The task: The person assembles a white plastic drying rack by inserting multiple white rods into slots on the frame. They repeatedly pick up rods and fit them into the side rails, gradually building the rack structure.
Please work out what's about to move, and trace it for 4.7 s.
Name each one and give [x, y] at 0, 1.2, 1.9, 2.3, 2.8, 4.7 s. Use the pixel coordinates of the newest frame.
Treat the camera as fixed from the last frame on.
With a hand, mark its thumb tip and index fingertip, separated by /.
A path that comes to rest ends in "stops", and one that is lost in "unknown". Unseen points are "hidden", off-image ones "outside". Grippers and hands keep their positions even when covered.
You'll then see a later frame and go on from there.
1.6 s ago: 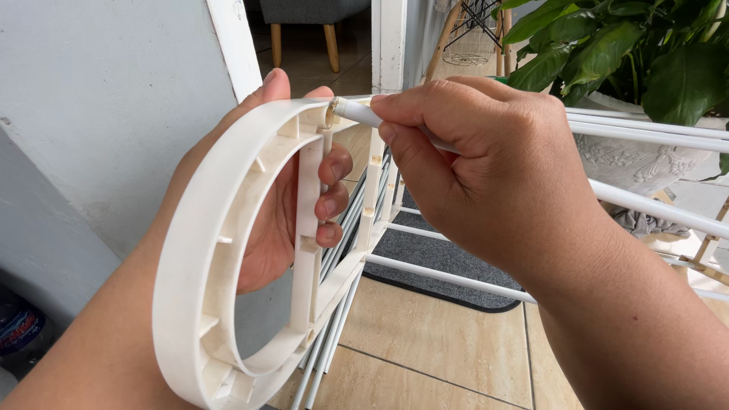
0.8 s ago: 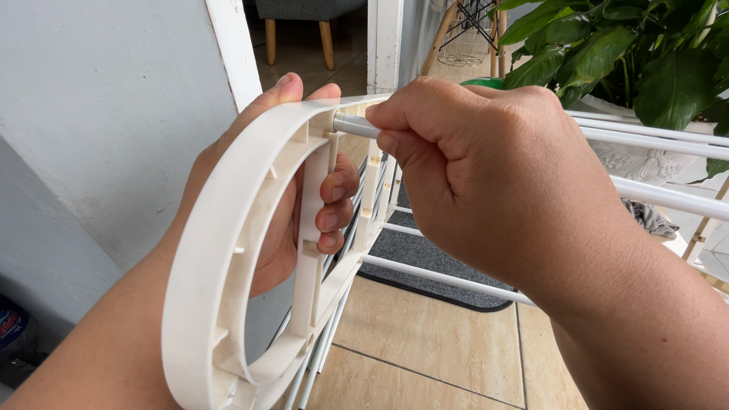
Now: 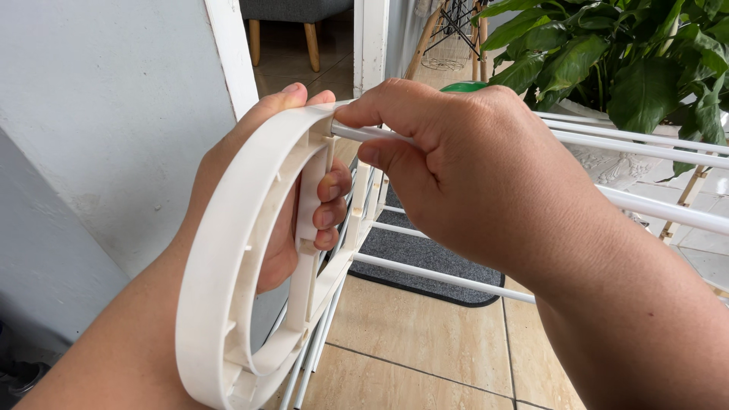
white plastic drying rack frame: [308, 216] [305, 225] [304, 228] [304, 227] [302, 221] [351, 203]
white rod with rusty tip: [615, 197] [348, 138] [604, 201] [661, 227] [614, 208] hidden
left hand: [300, 89]/[332, 136] [293, 96]/[345, 112] [300, 98]/[329, 146] [308, 98]/[328, 154] [290, 97]/[336, 123] [271, 107]/[315, 121]
right hand: [374, 144]/[355, 117] [344, 146]/[349, 163] [354, 140]/[353, 154] [354, 148]/[373, 169] [343, 137]/[368, 151] unknown

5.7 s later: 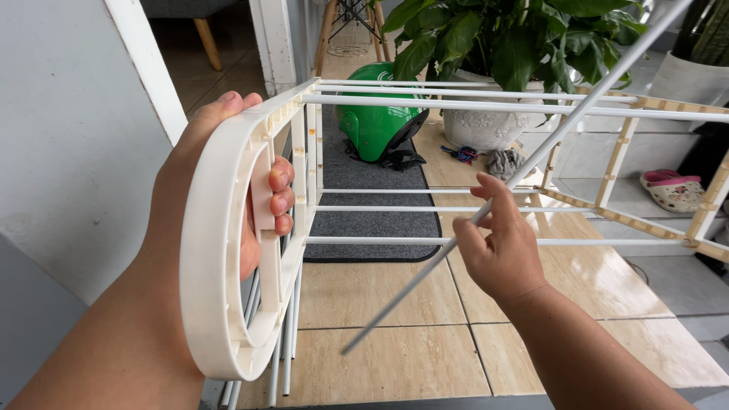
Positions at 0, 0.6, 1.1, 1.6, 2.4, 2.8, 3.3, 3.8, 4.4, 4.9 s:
white plastic drying rack frame: [301, 182] [286, 187] [280, 183] [285, 180] [305, 173] [309, 173] [305, 171] stops
white rod with rusty tip: [513, 182] [468, 316] [446, 311] [439, 248] [386, 152] [381, 165] [396, 160] [396, 162] [397, 152] [401, 149]
left hand: [231, 98]/[269, 110] [219, 94]/[252, 108] [219, 89]/[251, 108] [196, 85]/[245, 101] [201, 82]/[249, 130] [199, 87]/[243, 133] [198, 82]/[241, 134] [200, 83]/[242, 132] [198, 82]/[247, 132] [200, 83]/[250, 134]
right hand: [468, 219]/[479, 181] [500, 292]/[495, 288] [494, 321]/[487, 326] [454, 282]/[456, 267] [418, 195]/[387, 164] [413, 185]/[375, 166] [409, 178]/[379, 147] [409, 177]/[384, 149] [412, 170]/[386, 141] [407, 161]/[370, 133]

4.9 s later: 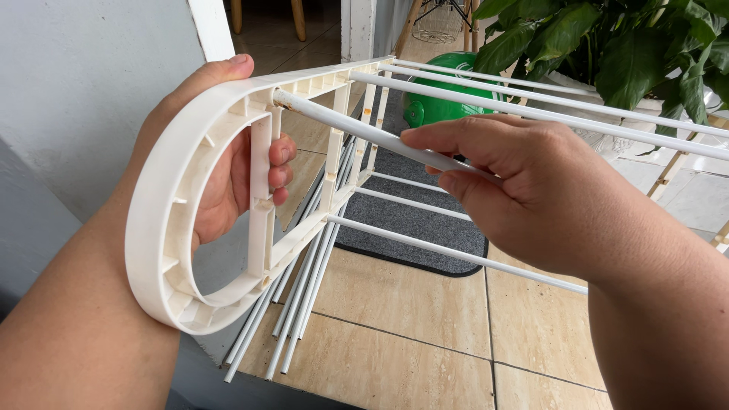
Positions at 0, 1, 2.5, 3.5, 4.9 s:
white rod with rusty tip: [444, 163] [388, 130] [320, 116] [318, 114] [301, 112]
left hand: [241, 58]/[289, 117] [250, 61]/[291, 121] [254, 65]/[285, 118] stops
right hand: [448, 178]/[413, 139] [373, 142]/[350, 111] [338, 130]/[335, 129] [328, 126]/[311, 108] [332, 116]/[319, 116]

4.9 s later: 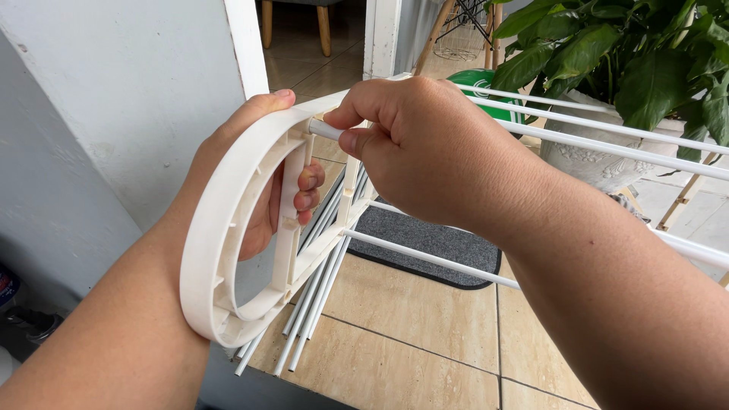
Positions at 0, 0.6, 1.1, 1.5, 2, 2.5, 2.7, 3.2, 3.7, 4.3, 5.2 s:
white plastic drying rack frame: [350, 184] [346, 200] [348, 197] [348, 194] [348, 192] [348, 190] [349, 189] [350, 191] [344, 203] [327, 176] [340, 194]
white rod with rusty tip: [328, 131] [549, 197] [555, 196] [566, 187] [559, 192] [586, 195] [607, 195] [562, 198] [640, 229] [649, 336] [504, 370]
left hand: [288, 94]/[317, 143] [288, 89]/[313, 140] [289, 91]/[316, 142] [288, 89]/[318, 144] [285, 90]/[313, 142] [289, 92]/[314, 141] [287, 92]/[307, 143] [287, 95]/[310, 145] [285, 109]/[312, 154] [285, 196]/[317, 233] [306, 267]/[318, 294]
right hand: [357, 136]/[343, 134] [340, 134]/[355, 137] [340, 133]/[333, 119] [347, 125]/[330, 120] [335, 147]/[342, 122] [333, 139]/[350, 133] [352, 140]/[349, 126] [356, 153]/[356, 138] [336, 152]/[364, 177] [312, 221]/[324, 245] [300, 297]/[304, 307]

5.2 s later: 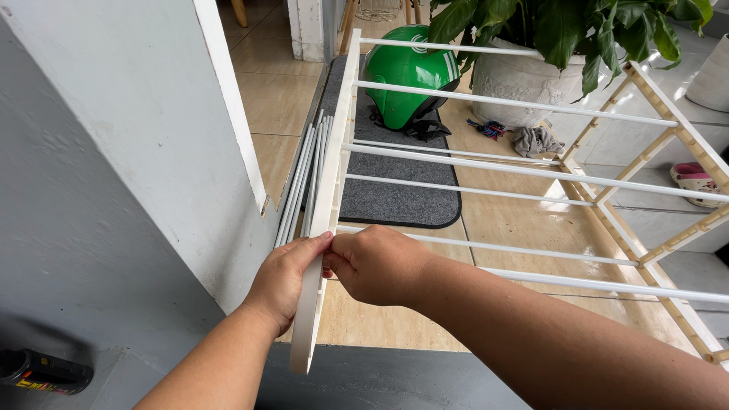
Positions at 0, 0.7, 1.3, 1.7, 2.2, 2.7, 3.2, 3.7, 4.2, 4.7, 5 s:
white plastic drying rack frame: [339, 159] [354, 162] [345, 170] [345, 164] [321, 197] stops
white rod with rusty tip: [524, 277] [673, 277] [477, 265] [493, 231] [314, 326] outside [224, 281] [264, 232] [260, 265] [264, 258] [264, 258]
left hand: [326, 234]/[339, 257] [339, 244]/[350, 268] [327, 249]/[334, 274] [333, 268]/[289, 239] outside/[306, 353] outside [252, 393]/[243, 339] [276, 312]/[272, 307] [318, 324]/[279, 297] [288, 325]/[290, 317] [294, 322]/[285, 315]
right hand: [329, 260]/[333, 270] [343, 265]/[345, 276] [360, 274]/[361, 300] [359, 216]/[348, 241] unknown

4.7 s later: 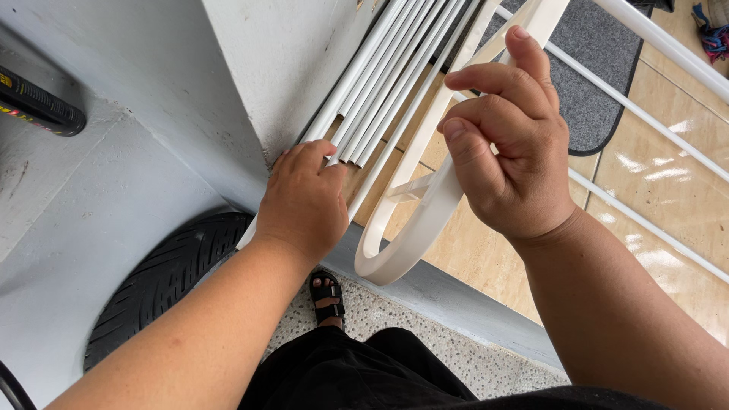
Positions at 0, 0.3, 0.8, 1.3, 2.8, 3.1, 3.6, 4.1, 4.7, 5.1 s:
white rod: hidden hidden hidden [394, 77] [422, 59] [425, 51] [335, 75] [332, 276] outside hidden
left hand: [332, 184]/[338, 175] [340, 184]/[333, 169] [349, 178]/[340, 159] [362, 181]/[358, 152] [353, 163]/[358, 157] [345, 177]/[362, 174] [225, 311]/[248, 300] [117, 295]/[131, 274] [39, 307]/[62, 279] unknown
right hand: [464, 124]/[454, 136] [462, 123]/[452, 138] [466, 129]/[455, 140] [467, 128]/[455, 140] [455, 135]/[446, 144] [440, 121]/[440, 121] outside unknown

